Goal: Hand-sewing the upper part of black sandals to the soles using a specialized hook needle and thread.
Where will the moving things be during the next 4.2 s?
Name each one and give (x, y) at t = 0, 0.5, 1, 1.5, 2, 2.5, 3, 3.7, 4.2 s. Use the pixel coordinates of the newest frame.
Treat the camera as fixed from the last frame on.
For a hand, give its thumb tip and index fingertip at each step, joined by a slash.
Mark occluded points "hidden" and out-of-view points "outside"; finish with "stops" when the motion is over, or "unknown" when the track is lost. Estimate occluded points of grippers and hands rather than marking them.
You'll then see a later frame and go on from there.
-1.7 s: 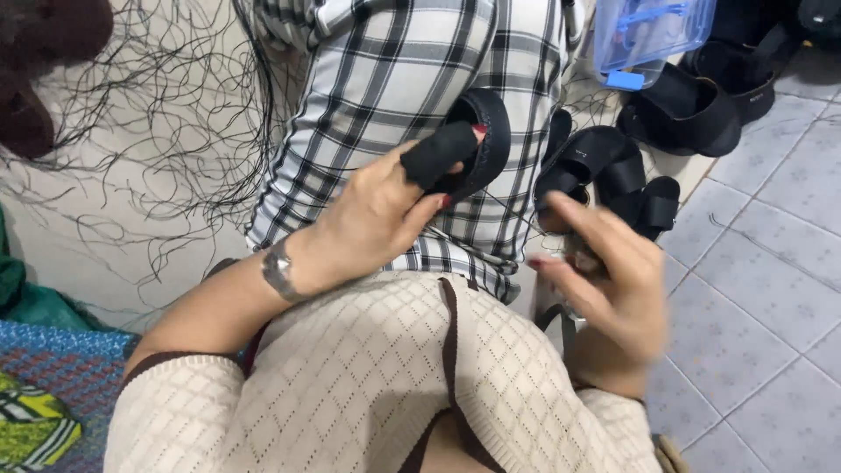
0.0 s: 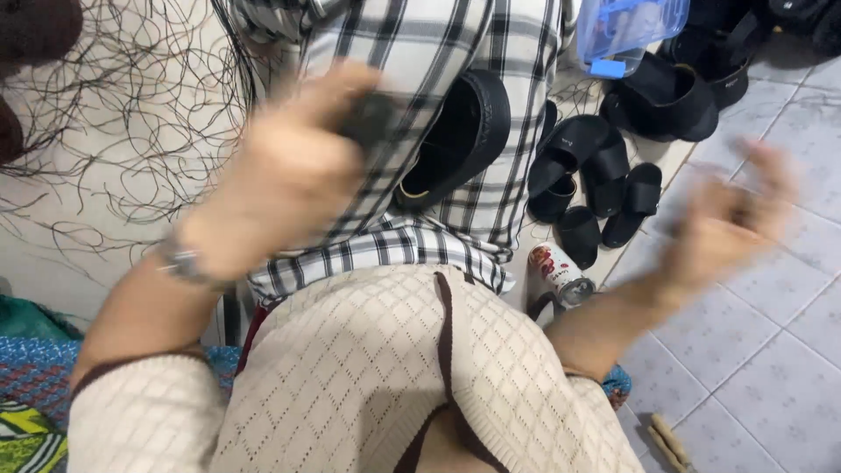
black sandal: (460, 138) (460, 138) (466, 89) (487, 85) (487, 85) (511, 81) (504, 79) (501, 73) (502, 94)
wooden-handled hook needle: (736, 210) (535, 172) (512, 154) (532, 158) (552, 161) (556, 165) (527, 137) (504, 132) (563, 197)
black sewing thread: hidden (487, 155) (477, 144) (462, 132) (450, 123) hidden hidden (477, 121) (502, 163)
left hand: (341, 134)/(325, 98) (465, 127)/(432, 151) (439, 156)/(423, 176) (483, 188)/(447, 175) (118, 26)/outside (475, 149)/(454, 81) (499, 149)/(447, 70) (458, 146)/(456, 139) (462, 137)/(474, 101)
right hand: (739, 202)/(728, 203) (494, 152)/(495, 167) (493, 111)/(536, 57) (480, 255)/(449, 240) (539, 152)/(518, 131) (559, 186)/(522, 121) (514, 143)/(503, 116) (519, 144)/(517, 135) (516, 188)/(517, 180)

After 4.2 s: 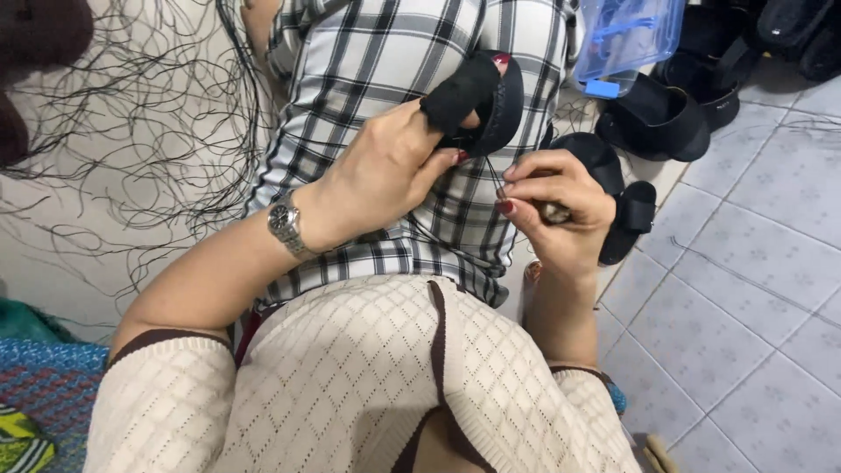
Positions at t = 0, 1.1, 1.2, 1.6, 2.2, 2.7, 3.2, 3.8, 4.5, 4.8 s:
black sandal: (494, 112) (489, 94) (489, 94) (489, 94) (489, 94) (489, 94) (499, 88) (494, 92) (492, 116) (495, 118)
wooden-handled hook needle: (552, 212) (758, 249) (805, 279) (531, 183) (499, 269) (527, 180) (538, 172) (509, 149) (564, 207) (554, 198)
black sewing thread: (494, 177) (380, 88) (697, 201) (478, 155) (463, 145) (455, 140) hidden hidden (503, 171) (495, 180)
left hand: (458, 152)/(468, 118) outside/(125, 6) outside/(83, 36) (464, 130)/(415, 137) (483, 171)/(437, 154) (186, 43)/(99, 1) (503, 153)/(438, 113) (441, 201)/(447, 179) (461, 158)/(472, 125) (468, 157)/(474, 129)
right hand: (507, 202)/(509, 194) (815, 249)/(815, 264) outside (496, 163)/(509, 156) (461, 265)/(443, 259) (530, 175)/(512, 152) (532, 184)/(508, 137) (522, 172)/(517, 159) (520, 207)/(530, 179) (507, 199)/(508, 192)

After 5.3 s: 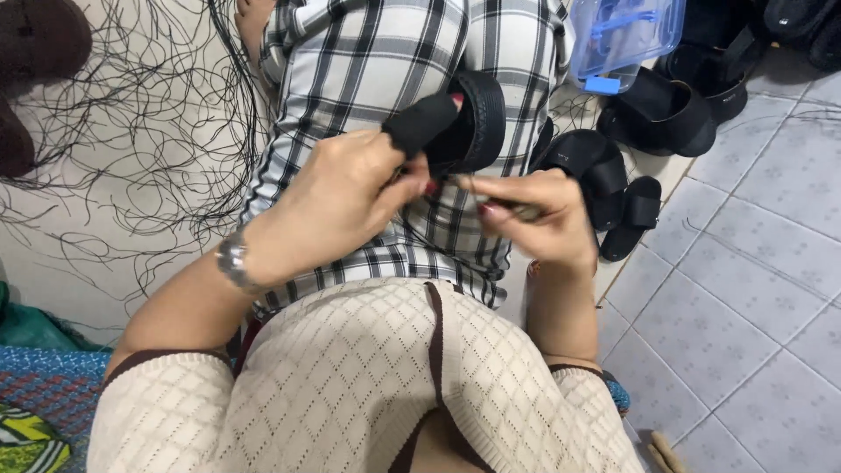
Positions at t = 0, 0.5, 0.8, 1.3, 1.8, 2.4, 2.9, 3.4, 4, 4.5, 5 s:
wooden-handled hook needle: (520, 210) (787, 272) (521, 190) (532, 186) (537, 183) (543, 180) (517, 154) (493, 161) (555, 201) (570, 182) (728, 197)
black sewing thread: (444, 181) hidden hidden hidden hidden hidden hidden (457, 146) (491, 181) (502, 191) (638, 161)
right hand: (480, 210)/(469, 187) (829, 257)/outside (479, 176)/(493, 167) (488, 158)/(490, 170) (525, 312)/(477, 308) (539, 183)/(498, 142) (502, 168)/(488, 140) (508, 171)/(508, 165) (505, 199)/(507, 190) (536, 184)/(530, 187) (819, 168)/(811, 178)

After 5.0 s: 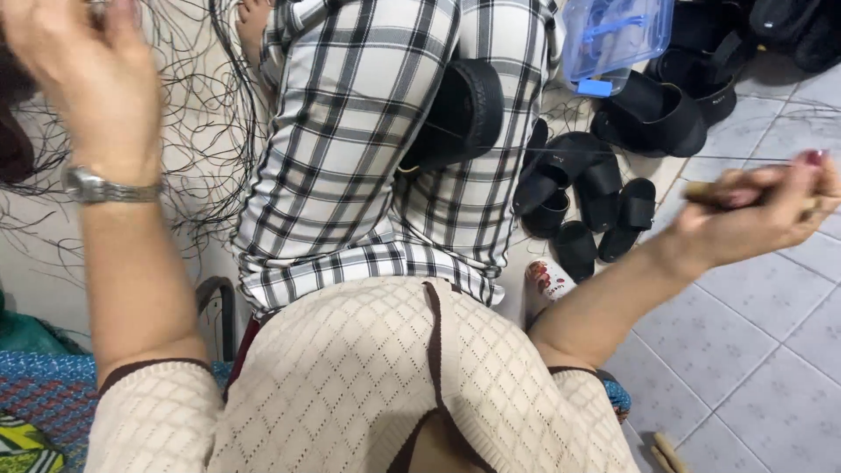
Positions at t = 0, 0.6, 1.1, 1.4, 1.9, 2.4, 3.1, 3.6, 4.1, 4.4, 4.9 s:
black sandal: (460, 114) (440, 95) (460, 116) (460, 116) (460, 116) (460, 116) (460, 116) (460, 116) (461, 142) (464, 145) (454, 142)
wooden-handled hook needle: (720, 194) (614, 192) (511, 190) (515, 185) (525, 187) (536, 188) (499, 188) (473, 188) (543, 260) (533, 235) (500, 240)
black sewing thread: (631, 154) (532, 160) (462, 164) hidden hidden hidden hidden (435, 175) (489, 213) (470, 207) (432, 217)
left hand: (142, 1)/(114, 9) (411, 195)/(409, 199) (431, 161)/(406, 167) (446, 136)/(412, 161) (308, 108)/(281, 96) (438, 188)/(410, 78) (444, 191)/(408, 134) (412, 205)/(427, 188) (441, 195)/(436, 189) (445, 190)/(432, 186) (416, 223)/(407, 214)
right hand: (807, 164)/(800, 174) (460, 109)/(473, 69) (471, 173)/(472, 178) (475, 156)/(470, 168) (514, 274)/(485, 265) (526, 185)/(488, 153) (483, 197)/(476, 171) (481, 197)/(481, 192) (517, 263)/(512, 216) (473, 236)/(479, 234) (465, 237)/(453, 222)

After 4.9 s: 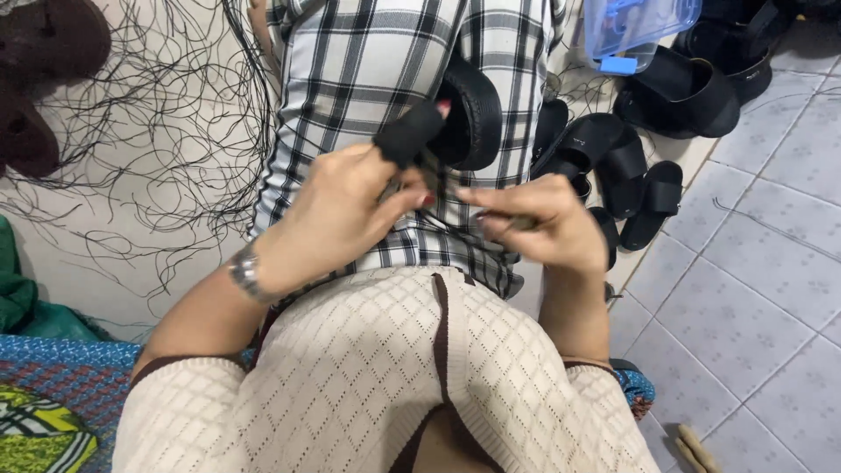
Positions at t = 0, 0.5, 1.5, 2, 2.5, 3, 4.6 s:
wooden-handled hook needle: (515, 219) (821, 255) (655, 209) (542, 178) (526, 162) (494, 180) (553, 227)
black sewing thread: (444, 197) (444, 206) (444, 226) (440, 149) hidden hidden hidden
right hand: (479, 217)/(466, 202) (802, 213)/(835, 219) (517, 281)/(480, 268) (546, 169)/(497, 148) (521, 169)/(490, 137) (514, 195)/(505, 177) (521, 233)/(532, 238)

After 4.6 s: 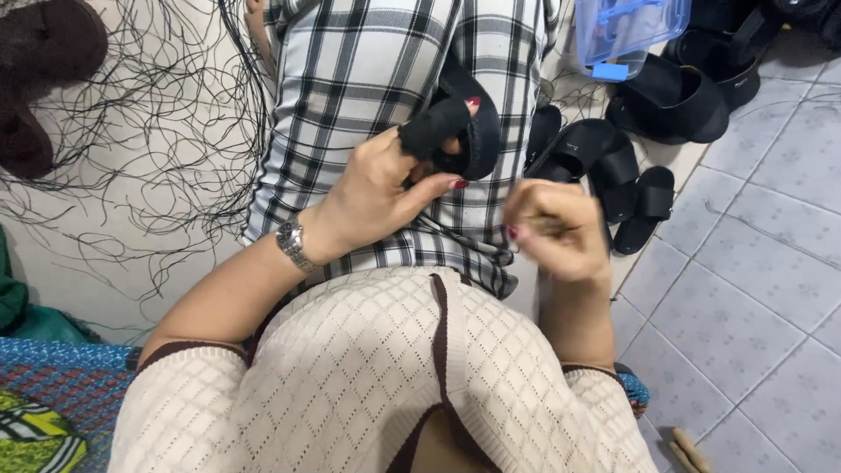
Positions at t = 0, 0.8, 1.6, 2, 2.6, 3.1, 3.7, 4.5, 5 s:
black sandal: (473, 129) (456, 127) (456, 127) (456, 127) (473, 126) (460, 143) (462, 132) (468, 139) (460, 133)
wooden-handled hook needle: (545, 226) outside (526, 191) (519, 194) (536, 199) (502, 200) (488, 198) (539, 244) (517, 231)
black sewing thread: hidden (725, 223) (548, 179) hidden hidden hidden (441, 189) (484, 212) (452, 228)
right hand: (514, 232)/(525, 238) outside/(836, 257) (476, 183)/(480, 194) (521, 199)/(494, 175) (548, 214)/(490, 160) (503, 195)/(474, 175) (498, 210)/(496, 198) (489, 240)/(489, 235) (491, 230)/(478, 226)

